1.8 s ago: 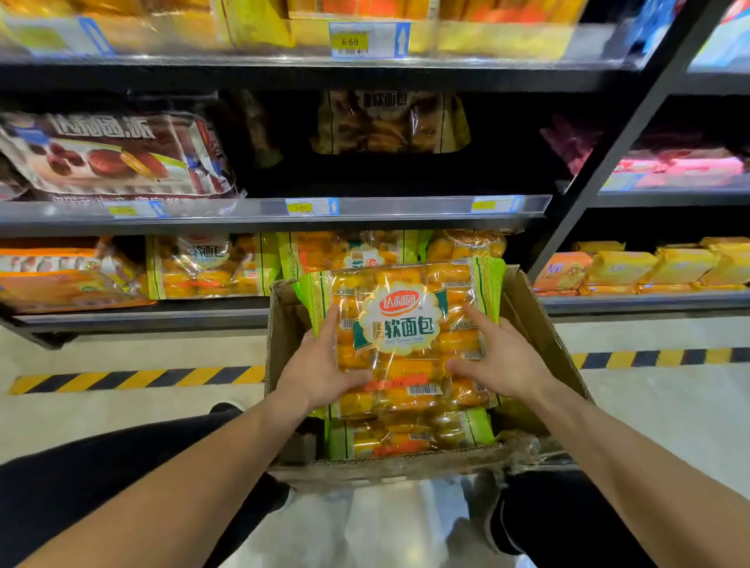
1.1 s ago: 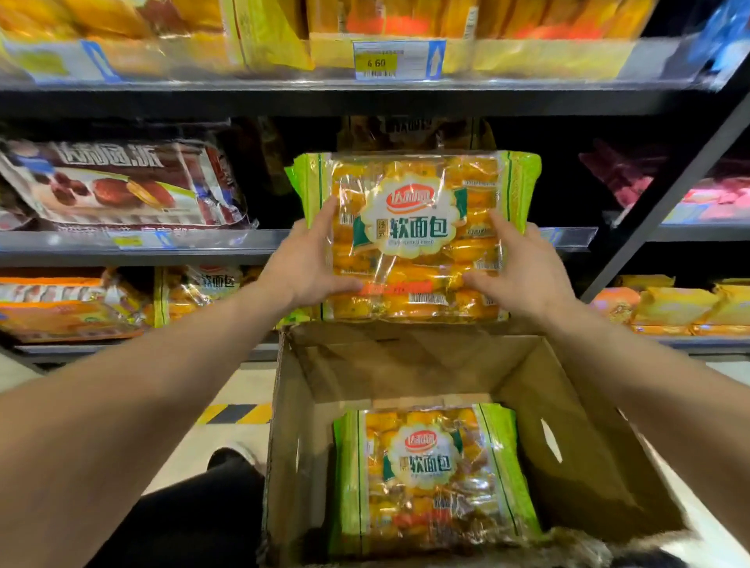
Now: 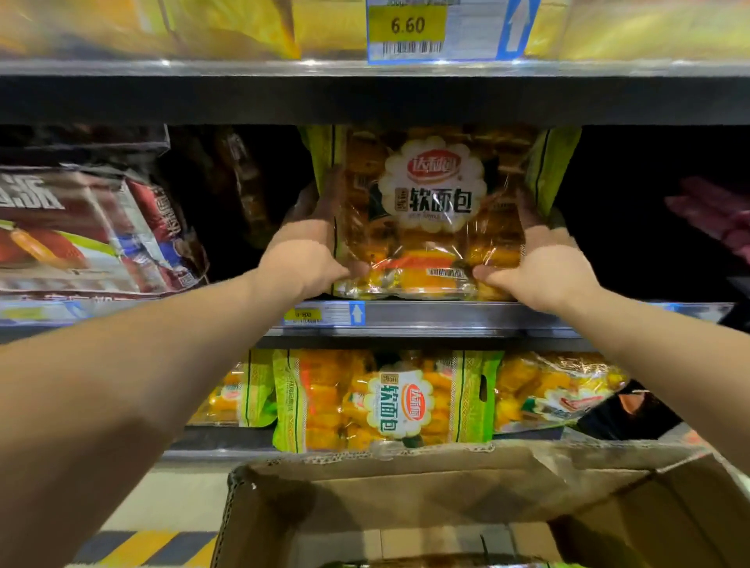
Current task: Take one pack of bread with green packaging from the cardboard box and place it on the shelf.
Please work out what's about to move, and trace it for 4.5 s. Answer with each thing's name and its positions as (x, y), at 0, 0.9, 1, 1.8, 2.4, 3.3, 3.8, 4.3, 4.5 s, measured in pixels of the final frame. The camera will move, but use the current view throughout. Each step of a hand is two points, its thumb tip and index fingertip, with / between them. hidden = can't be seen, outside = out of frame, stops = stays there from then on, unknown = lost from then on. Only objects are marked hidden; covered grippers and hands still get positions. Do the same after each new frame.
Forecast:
green-edged bread pack: (434, 205) (441, 186) (441, 186) (441, 186) (441, 186) (441, 186) (441, 186) hidden hidden
green-edged bread pack: (451, 564) (451, 564) (451, 564) (451, 564) outside outside (509, 375) (457, 252) (459, 222)
left hand: (373, 266)/(336, 238) (410, 265)/(364, 189) (448, 312)/(402, 200) outside outside outside/(347, 552) (396, 493)/(328, 276) (386, 310)/(344, 200) (388, 260)/(333, 204)
right hand: (472, 267)/(525, 195) (486, 277)/(534, 209) (489, 324)/(529, 229) outside outside outside (635, 494)/(722, 289) (521, 314)/(571, 210) (521, 265)/(577, 193)

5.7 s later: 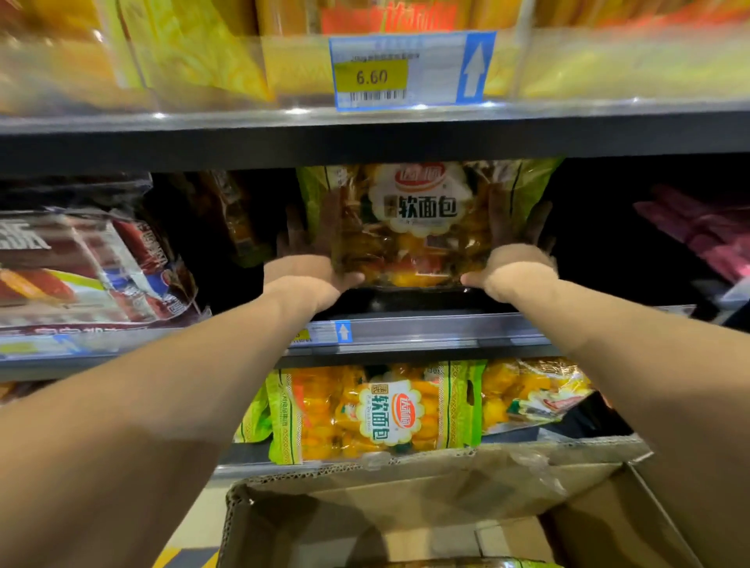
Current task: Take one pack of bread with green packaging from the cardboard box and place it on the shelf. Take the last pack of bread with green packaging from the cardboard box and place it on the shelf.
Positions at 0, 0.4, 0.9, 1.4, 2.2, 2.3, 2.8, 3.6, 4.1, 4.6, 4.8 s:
green-edged bread pack: (424, 215) (423, 238) (423, 238) (423, 238) (423, 238) (423, 238) (423, 238) (423, 238) hidden hidden hidden
green-edged bread pack: (457, 563) (457, 563) (457, 563) (457, 563) outside outside (481, 564) (443, 313) (431, 234) stops
left hand: (362, 274)/(323, 263) (385, 331)/(344, 255) outside/(417, 486) outside/(380, 552) outside outside outside (399, 402)/(322, 271) (383, 277)/(325, 238) (371, 318)/(352, 225) (380, 309)/(378, 220)
right hand: (459, 279)/(496, 221) (490, 326)/(520, 243) outside/(572, 499) outside outside outside outside (524, 376)/(581, 259) (479, 244)/(529, 215) (479, 312)/(505, 225) (469, 307)/(490, 221)

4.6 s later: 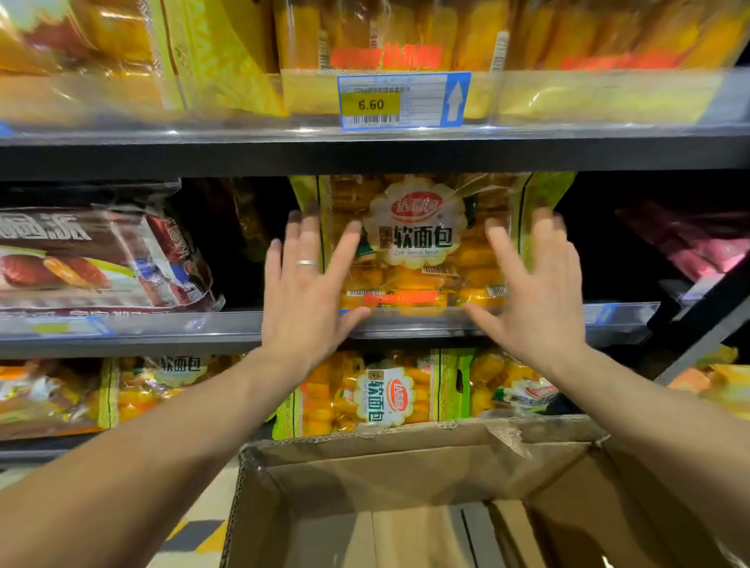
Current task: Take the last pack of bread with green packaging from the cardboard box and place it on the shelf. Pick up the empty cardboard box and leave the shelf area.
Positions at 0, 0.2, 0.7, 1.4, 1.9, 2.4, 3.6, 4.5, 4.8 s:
open cardboard box: (457, 515) (457, 515) (457, 515) (457, 515) (457, 515) (457, 515) outside outside hidden
left hand: (369, 308)/(354, 225) (378, 301)/(377, 221) (378, 271)/(373, 205) (414, 414)/(370, 289) outside outside/(364, 455) outside/(59, 513) unknown
right hand: (465, 305)/(489, 228) (457, 300)/(477, 224) (448, 274)/(469, 198) (499, 397)/(533, 271) outside/(732, 558) outside/(552, 465) outside/(716, 471) unknown

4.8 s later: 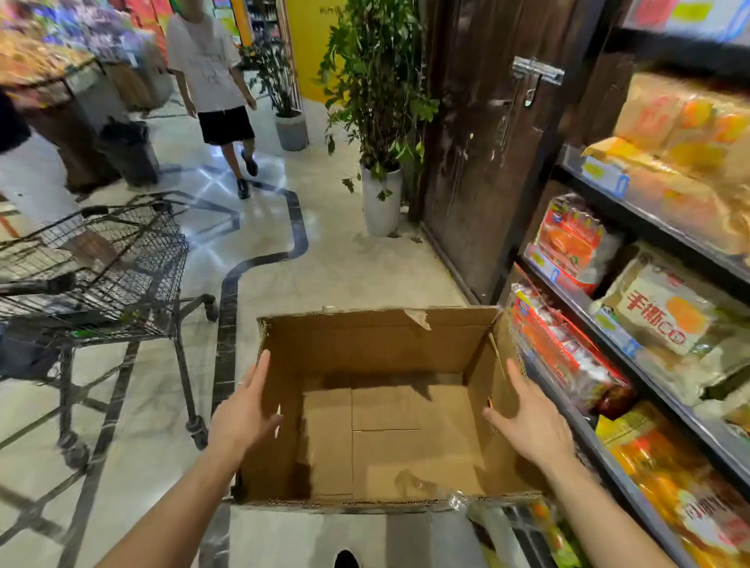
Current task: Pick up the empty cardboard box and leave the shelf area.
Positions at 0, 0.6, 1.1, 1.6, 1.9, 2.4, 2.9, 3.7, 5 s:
open cardboard box: (390, 412) (344, 310) (359, 256) (371, 211) (365, 181) (333, 160) (289, 134) (246, 110) (214, 75)
left hand: (284, 408)/(263, 340) (267, 295)/(230, 244) (301, 234)/(266, 197) (321, 180)/(298, 153) (318, 152)/(298, 129) (297, 131)/(278, 112) (260, 113)/(239, 93) (213, 86)/(196, 70) (183, 54)/(173, 43)
right hand: (477, 397)/(507, 346) (403, 258)/(425, 220) (404, 199)/(421, 174) (404, 161)/(421, 147) (392, 135)/(406, 121) (359, 117)/(367, 105) (314, 95)/(319, 86) (263, 77)/(270, 71) (223, 49)/(229, 43)

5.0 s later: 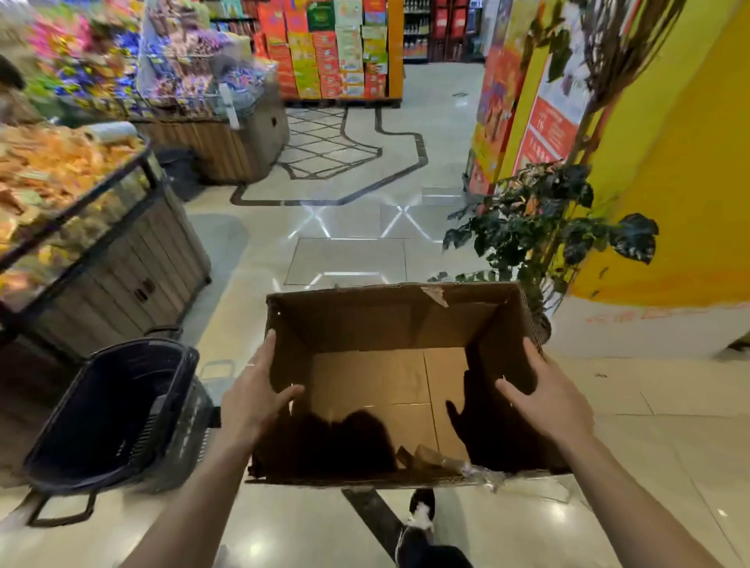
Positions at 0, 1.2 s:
open cardboard box: (400, 386) (354, 228)
left hand: (305, 377)/(270, 319) (316, 228)/(304, 208)
right hand: (492, 365)/(522, 324) (392, 232)/(407, 218)

